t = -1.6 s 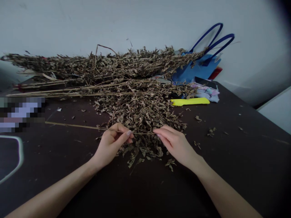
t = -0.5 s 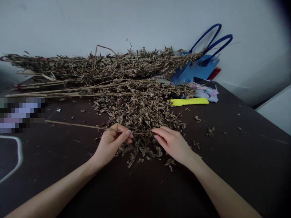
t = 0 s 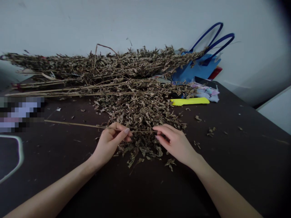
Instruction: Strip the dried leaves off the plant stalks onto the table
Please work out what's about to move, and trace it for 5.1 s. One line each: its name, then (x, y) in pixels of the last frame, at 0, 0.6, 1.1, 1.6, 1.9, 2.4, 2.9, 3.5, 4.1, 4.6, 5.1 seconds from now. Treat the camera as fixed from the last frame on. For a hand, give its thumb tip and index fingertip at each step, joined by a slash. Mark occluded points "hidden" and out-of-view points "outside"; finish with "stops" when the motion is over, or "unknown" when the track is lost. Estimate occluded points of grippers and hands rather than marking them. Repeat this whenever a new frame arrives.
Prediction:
thin bare plant stalk: (100, 127) (101, 126) (101, 129) (102, 133) (102, 132) (102, 132) (100, 134) (102, 131) (101, 131) (101, 129) (99, 128)
left hand: (129, 130)/(129, 135) (127, 128)/(126, 132) (132, 132)/(132, 137) (134, 136)/(134, 139) (134, 138)/(135, 141) (134, 136)/(136, 140) (134, 137)/(137, 147) (133, 134)/(134, 144) (132, 133)/(134, 144) (132, 133)/(134, 144) (130, 130)/(132, 141)
right hand: (160, 136)/(153, 130) (160, 134)/(156, 127) (157, 138)/(151, 134) (160, 137)/(152, 133) (161, 141)/(148, 138) (158, 142)/(153, 144) (160, 135)/(156, 137) (166, 135)/(155, 132) (159, 140)/(156, 144) (165, 130)/(159, 130) (161, 135)/(153, 130)

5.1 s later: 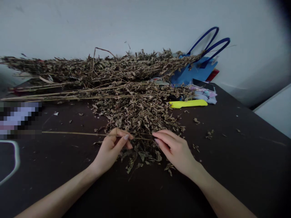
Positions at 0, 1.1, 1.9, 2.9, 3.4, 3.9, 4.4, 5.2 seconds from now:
left hand: (128, 135)/(131, 146) (129, 137)/(131, 147) (123, 132)/(124, 135) (126, 133)/(127, 136) (132, 141)/(134, 145) (130, 137)/(130, 142) (135, 146)/(136, 153) (132, 145)/(133, 155)
right hand: (160, 140)/(152, 135) (161, 140)/(153, 139) (160, 136)/(154, 133) (160, 138)/(156, 130) (153, 149)/(147, 144) (156, 146)/(149, 146) (148, 154)/(145, 143) (146, 163)/(143, 157)

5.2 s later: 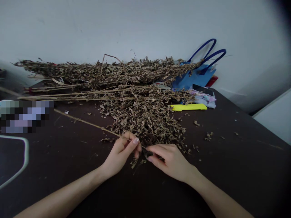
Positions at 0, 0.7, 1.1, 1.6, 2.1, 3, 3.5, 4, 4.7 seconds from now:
thin bare plant stalk: (104, 129) (126, 75) hidden hidden hidden hidden hidden hidden hidden
left hand: (138, 140)/(139, 149) (137, 138)/(138, 135) (126, 126)/(127, 126) (128, 129)/(129, 128) (128, 129)/(129, 129) (100, 97)/(102, 96) unknown
right hand: (150, 158)/(147, 153) (165, 139)/(162, 139) unknown

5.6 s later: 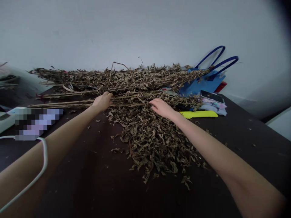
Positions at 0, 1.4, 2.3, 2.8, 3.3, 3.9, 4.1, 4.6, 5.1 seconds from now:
long leafy dried stalk: hidden (151, 109) (152, 110) (150, 115) (150, 123) (166, 121) (173, 119) (164, 123) (161, 122)
forked leafy dried stalks: hidden (148, 108) (149, 108) (148, 113) (148, 120) (163, 119) (171, 117) (162, 121) (160, 120)
left hand: (113, 102)/(114, 97) (121, 91)/(119, 90) (144, 109)/(143, 112) (135, 114)/(134, 118) (132, 118)/(130, 122) (168, 122)/(168, 122) (169, 129)/(180, 120) (128, 131)/(131, 127) (125, 133)/(129, 129)
right hand: (153, 107)/(150, 104) (165, 110)/(163, 110) (188, 94)/(189, 98) (202, 90)/(204, 95) (207, 93)/(206, 98) (187, 129)/(179, 111) (192, 123)/(186, 116) (192, 128)/(187, 121) (164, 123)/(163, 122)

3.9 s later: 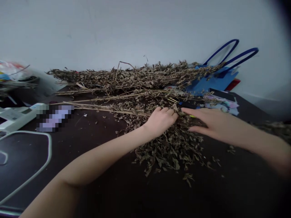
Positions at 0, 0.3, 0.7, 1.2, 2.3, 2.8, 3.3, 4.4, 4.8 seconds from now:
long leafy dried stalk: (168, 118) (176, 117) (168, 121) (165, 119) (165, 130) (163, 132) (163, 132) (164, 135) (162, 132)
forked leafy dried stalks: (166, 116) (174, 115) (166, 119) (163, 118) (163, 127) (164, 129) (166, 125) (174, 89) (167, 95)
slender dried stalk: hidden hidden hidden hidden hidden hidden (126, 120) (113, 136) (113, 136)
left hand: (171, 118)/(171, 119) (171, 125)/(182, 116) (131, 127)/(134, 123) (129, 128)/(132, 125) (141, 121)/(140, 123) (146, 126)/(147, 127) (146, 127)/(147, 129) (145, 129)/(148, 128) (143, 128)/(145, 126)
right hand: (190, 126)/(182, 108) (197, 121)/(190, 114) (196, 126)/(192, 119) (168, 120)/(166, 120) (177, 137)/(173, 131) (177, 137)/(175, 137) (174, 126)/(177, 133) (181, 95)/(183, 99) (173, 99)/(174, 101)

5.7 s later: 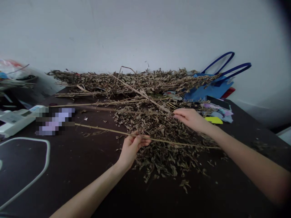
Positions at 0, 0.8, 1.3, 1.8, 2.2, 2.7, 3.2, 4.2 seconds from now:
long leafy dried stalk: (161, 141) (161, 140) (157, 143) (151, 136) (152, 131) (161, 137) (166, 144) (167, 146)
forked leafy dried stalks: (165, 110) (165, 110) (170, 110) (170, 102) (174, 107) stops
slender dried stalk: (127, 111) (124, 103) stops
left hand: (144, 135)/(145, 135) (138, 131)/(139, 130) (137, 132)/(137, 132) (127, 127)/(126, 126) (122, 122)/(121, 123) (131, 125)/(131, 124) (146, 137)/(148, 137) (147, 138)/(150, 141)
right hand: (174, 116)/(174, 119) (189, 116)/(187, 111) (207, 135)/(206, 136) (211, 122)/(209, 123) (204, 136)/(199, 131) (190, 147)/(187, 143) (179, 157)/(174, 146) (180, 154)/(177, 146)

